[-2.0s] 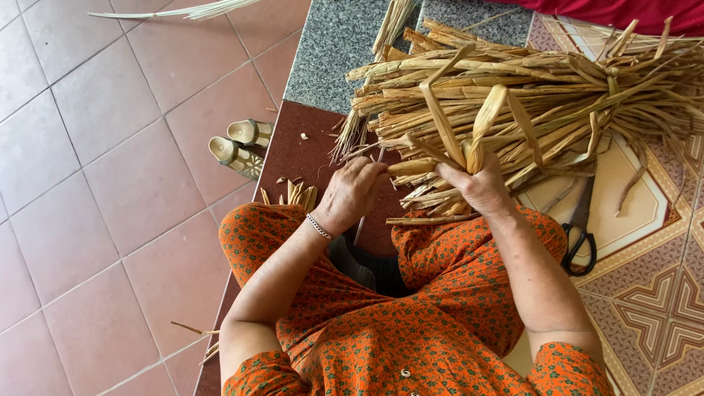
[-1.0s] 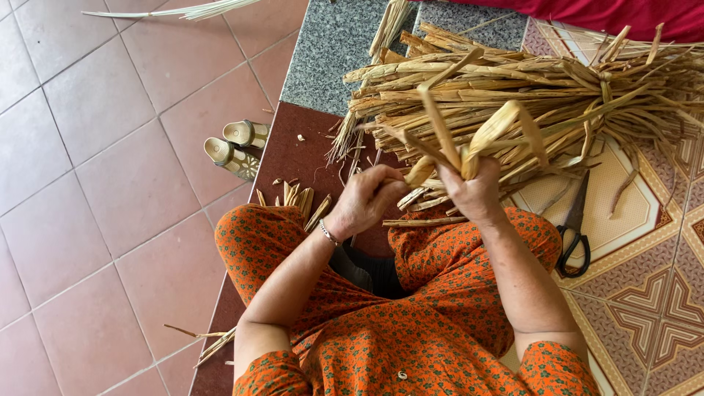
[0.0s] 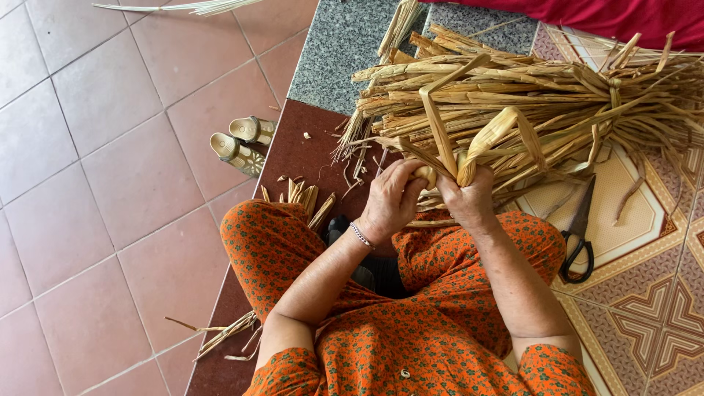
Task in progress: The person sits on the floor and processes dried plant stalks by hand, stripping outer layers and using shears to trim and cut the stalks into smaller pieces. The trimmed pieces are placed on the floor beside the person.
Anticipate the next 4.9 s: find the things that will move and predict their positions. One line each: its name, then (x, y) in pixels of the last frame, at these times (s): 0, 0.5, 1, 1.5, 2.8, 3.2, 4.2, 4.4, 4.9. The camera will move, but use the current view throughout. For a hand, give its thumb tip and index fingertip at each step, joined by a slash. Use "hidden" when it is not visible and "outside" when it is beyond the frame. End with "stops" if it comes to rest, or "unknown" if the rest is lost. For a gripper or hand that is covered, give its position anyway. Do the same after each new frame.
handful of dried stalks: (460, 168) (486, 147) (467, 135) (470, 174) (530, 159) (514, 162) (479, 153) (475, 154) (438, 177)
left hand: (425, 178)/(422, 163) (400, 174)/(406, 157) (415, 191)/(419, 195) (393, 179)/(401, 179) (415, 128)/(421, 116) (422, 203)/(419, 194) (447, 175)/(447, 194) (441, 186)/(444, 200) (418, 187)/(418, 185)
right hand: (438, 167)/(436, 170) (454, 160)/(460, 158) (442, 149)/(444, 136) (457, 157)/(448, 149) (516, 151)/(501, 150) (496, 146)/(491, 146) (457, 147)/(458, 146) (457, 143)/(458, 144) (420, 178)/(415, 165)

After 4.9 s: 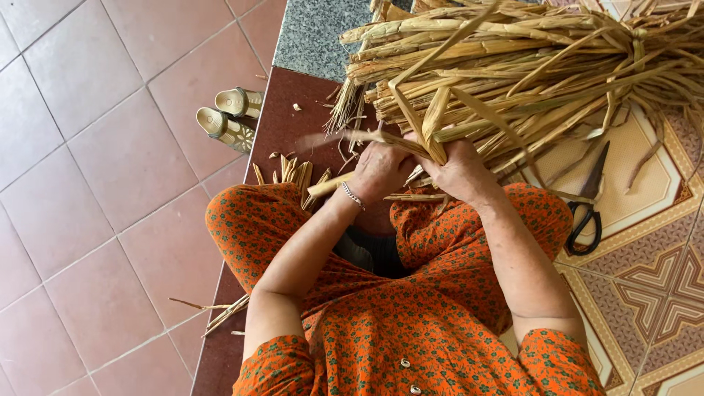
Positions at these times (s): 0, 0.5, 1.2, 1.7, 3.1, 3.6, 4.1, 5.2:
handful of dried stalks: (433, 147) (453, 136) (466, 139) (471, 139) (443, 157) (492, 117) (447, 145) (444, 147)
left hand: (413, 158)/(412, 156) (366, 160)/(361, 138) (381, 169)/(385, 173) (377, 159)/(377, 152) (412, 157)/(412, 154) (391, 160)/(397, 142) (390, 156)/(393, 134) (380, 152)/(386, 141)
right hand: (412, 150)/(407, 136) (435, 142)/(436, 145) (445, 137)/(443, 141) (438, 145)/(443, 145) (424, 161)/(423, 155) (463, 122)/(474, 118) (422, 160)/(424, 156) (423, 154)/(426, 159)

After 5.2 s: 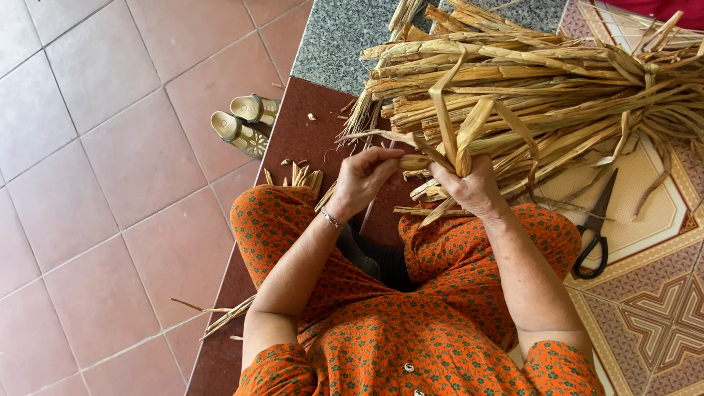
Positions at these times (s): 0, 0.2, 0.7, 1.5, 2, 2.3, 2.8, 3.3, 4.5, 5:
handful of dried stalks: (456, 161) (460, 156) (448, 162) (443, 159) (505, 161) (506, 161) (498, 162) (463, 156) (475, 156) (464, 166)
left hand: (394, 162)/(400, 152) (394, 161)/(394, 150) (399, 173)/(400, 176) (410, 153)/(410, 152) (384, 167)/(386, 162) (356, 189)/(361, 188) (404, 168)/(404, 145) (404, 168)/(406, 156) (403, 163)/(400, 157) (426, 186)/(428, 163)
right hand: (435, 166)/(438, 172) (434, 166)/(435, 163) (427, 166)/(427, 166) (423, 159)/(422, 161) (484, 139)/(466, 151) (487, 143)/(477, 138) (473, 155)/(472, 146) (443, 157)/(447, 143) (447, 159)/(453, 161) (439, 168)/(441, 163)

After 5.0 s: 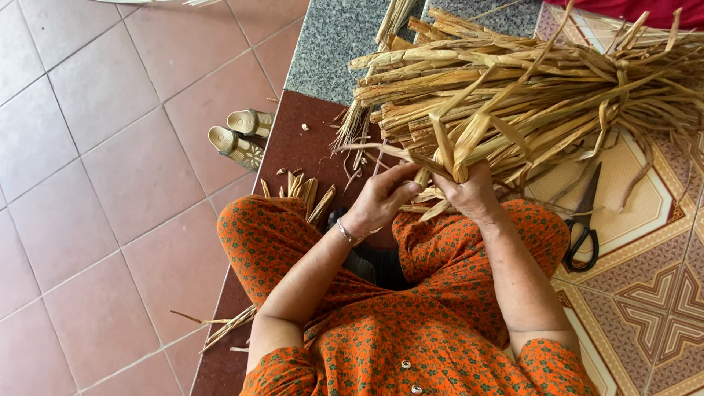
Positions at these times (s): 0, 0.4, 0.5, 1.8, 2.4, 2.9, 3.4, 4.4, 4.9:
black-handled metal shears: (582, 219) (582, 219) (582, 219) (582, 219) (582, 219) (582, 219) (582, 219) (648, 208) (400, 69)
handful of dried stalks: (454, 167) (444, 171) (441, 166) (426, 128) (426, 171) (453, 170) (411, 155) (335, 117) (330, 127)
left hand: (418, 187)/(419, 166) (416, 178)/(410, 171) (414, 169)/(409, 164) (407, 172)/(408, 155) (409, 209)/(407, 153) (422, 220)/(425, 149) (423, 168)/(424, 159) (359, 117)/(356, 112) (358, 138)/(352, 126)
right hand: (430, 170)/(432, 166) (426, 170)/(428, 172) (423, 166)/(423, 166) (402, 139)/(398, 134) (432, 174)/(428, 171) (478, 146)/(484, 151) (574, 138)/(601, 125) (622, 225)/(632, 207) (391, 127)/(408, 91)

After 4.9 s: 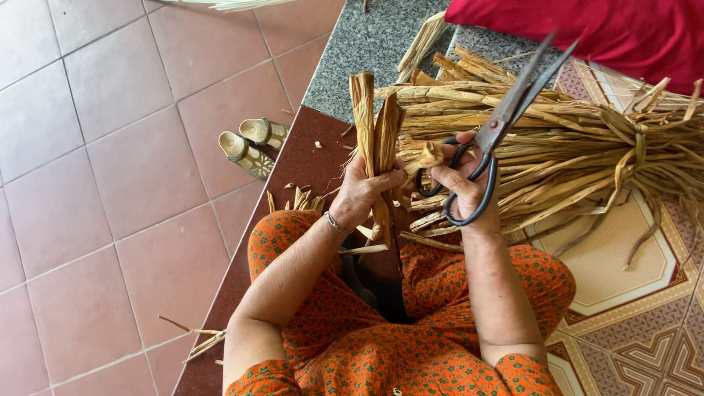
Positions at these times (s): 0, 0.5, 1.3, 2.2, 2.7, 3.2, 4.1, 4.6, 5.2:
black-handled metal shears: (492, 134) (448, 100) (408, 120) (383, 198) (392, 216) (385, 220) (384, 218) (388, 214) (399, 203)
handful of dried stalks: (376, 160) (367, 164) (351, 138) (329, 178) (325, 187) (324, 186) (332, 193) (341, 192) (345, 193)
left hand: (403, 174)/(397, 161) (384, 175)/(388, 176) (370, 134)/(370, 135) (350, 179)/(348, 171) (345, 189)/(341, 182) (332, 183)/(341, 180) (356, 192)/(347, 186) (356, 194)/(352, 184) (352, 193)/(357, 186)
right hand: (439, 170)/(459, 137) (418, 149)/(437, 125) (429, 153)/(401, 149) (398, 208)/(390, 184) (401, 215)/(397, 204) (404, 227)/(391, 203) (399, 226)/(394, 210) (400, 223)/(395, 208) (417, 210)/(400, 211)

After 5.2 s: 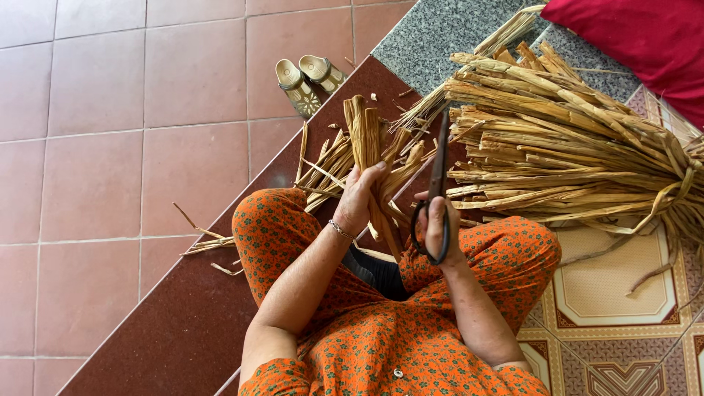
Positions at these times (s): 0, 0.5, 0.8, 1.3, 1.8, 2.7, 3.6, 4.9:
black-handled metal shears: (437, 187) (418, 207) (425, 202) (476, 151) (457, 162) (416, 201) (423, 200) (417, 202)
handful of dried stalks: (372, 163) (370, 164) (371, 167) (388, 175) (380, 173) (371, 167) (365, 168) (363, 173)
left hand: (380, 165)/(385, 160) (379, 163)/(386, 159) (390, 171)/(392, 162) (404, 188)/(408, 184) (399, 180)/(402, 177) (388, 170)/(391, 168) (387, 174)/(386, 167) (382, 176)/(381, 173)
right hand: (438, 202)/(417, 198) (420, 225)/(403, 214) (433, 220)/(413, 203) (430, 174)/(452, 148) (433, 181)/(433, 164) (417, 219)/(410, 198) (428, 218)/(413, 197) (415, 222)/(405, 208)

